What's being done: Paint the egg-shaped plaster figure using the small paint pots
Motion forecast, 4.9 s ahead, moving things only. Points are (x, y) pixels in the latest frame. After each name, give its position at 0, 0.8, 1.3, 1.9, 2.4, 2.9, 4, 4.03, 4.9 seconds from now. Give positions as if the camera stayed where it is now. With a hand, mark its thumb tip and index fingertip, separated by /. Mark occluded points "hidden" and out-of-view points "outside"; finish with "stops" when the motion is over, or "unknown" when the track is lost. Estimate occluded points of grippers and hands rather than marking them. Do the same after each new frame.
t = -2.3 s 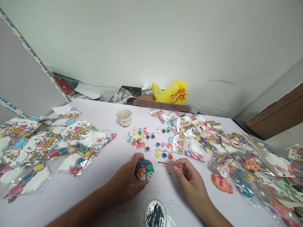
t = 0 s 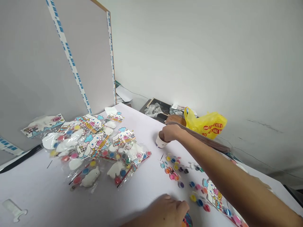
painted egg-shaped plaster figure: (187, 221) (185, 225) outside outside (184, 226) (182, 226) outside stops
thin red paintbrush: hidden (166, 135) (168, 135) (175, 142) (188, 157) (208, 171) (201, 163) (201, 164) (203, 166)
left hand: (179, 224)/(183, 213) outside/(184, 215) outside/(184, 216) outside/(184, 221) outside/(183, 219) outside/(183, 218) outside/(175, 218) outside/(175, 218) outside/(178, 217)
right hand: (164, 139)/(165, 136) (167, 134)/(172, 137) (171, 134)/(177, 138) (176, 142)/(183, 146) (193, 159)/(199, 166) (216, 174)/(221, 180) (203, 161)/(204, 167) (203, 161)/(204, 167) (206, 162)/(209, 172)

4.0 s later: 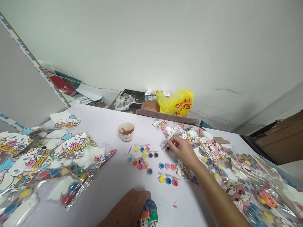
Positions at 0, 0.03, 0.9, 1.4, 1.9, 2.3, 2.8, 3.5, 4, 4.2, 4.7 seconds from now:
thin red paintbrush: (167, 144) (167, 144) (171, 146) (173, 146) (172, 148) (174, 149) (174, 151) (184, 172) (168, 202) stops
right hand: (168, 141)/(170, 147) (169, 141)/(170, 147) (173, 141)/(176, 149) (176, 141)/(179, 149) (174, 146)/(176, 153) (178, 147)/(178, 153) (177, 149)/(176, 153) (189, 168)/(189, 177) (175, 195)/(175, 206) stops

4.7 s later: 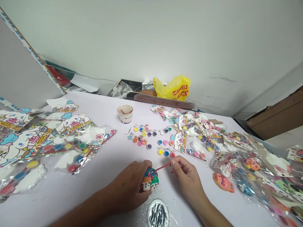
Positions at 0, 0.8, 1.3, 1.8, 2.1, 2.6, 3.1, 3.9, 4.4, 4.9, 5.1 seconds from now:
right hand: (170, 159)/(171, 170) (173, 159)/(174, 170) (172, 159)/(173, 170) (174, 158)/(177, 170) (173, 158)/(177, 171) (173, 159)/(177, 172) (173, 159)/(178, 172) (173, 159)/(176, 172) (172, 160)/(176, 173) (173, 160)/(176, 173) (171, 160)/(174, 174)

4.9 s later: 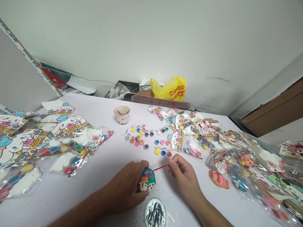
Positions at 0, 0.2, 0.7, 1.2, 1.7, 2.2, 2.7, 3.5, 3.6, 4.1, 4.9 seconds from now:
thin red paintbrush: (163, 166) (161, 166) (161, 166) (161, 167) (163, 167) (162, 167) (164, 169) (168, 157) (164, 162) (159, 170) (160, 169)
left hand: (144, 192)/(149, 171) (143, 192)/(149, 173) (143, 192)/(148, 174) (142, 191)/(148, 174) (143, 192)/(148, 173) (142, 192)/(148, 173) (143, 192)/(149, 173) (142, 187)/(147, 168) stops
right hand: (169, 159)/(172, 172) (167, 159)/(170, 172) (167, 160)/(169, 173) (167, 161)/(170, 174) (169, 160)/(172, 172) (168, 161)/(172, 174) (168, 161)/(175, 172) (177, 154)/(179, 171) (173, 158)/(175, 176) (163, 164)/(171, 179) (166, 164)/(173, 180)

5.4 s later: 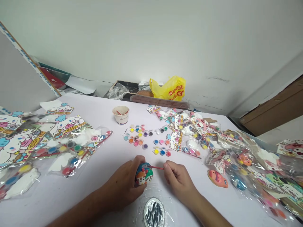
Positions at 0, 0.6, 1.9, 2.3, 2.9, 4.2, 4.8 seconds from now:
thin red paintbrush: (158, 168) (160, 167) (164, 154) (165, 164) (156, 166) (157, 165) (154, 166)
right hand: (163, 164)/(171, 180) (166, 163)/(175, 176) (169, 155)/(166, 167) (169, 158)/(173, 172) (158, 163)/(166, 172) stops

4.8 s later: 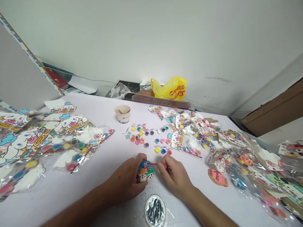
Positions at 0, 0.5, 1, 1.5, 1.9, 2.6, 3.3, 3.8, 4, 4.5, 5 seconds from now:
thin red paintbrush: (155, 164) (157, 164) (156, 165) (158, 164) (159, 164) (161, 162) (161, 163) (161, 163) (159, 165) (161, 164) (162, 165)
right hand: (160, 163)/(166, 171) (161, 163)/(168, 172) (160, 164)/(165, 173) (163, 164)/(167, 173) (164, 162)/(169, 172) (165, 161)/(169, 171) (166, 162)/(170, 171) (165, 162)/(169, 172) (165, 163)/(169, 173) (166, 162)/(170, 172) (168, 162)/(171, 172)

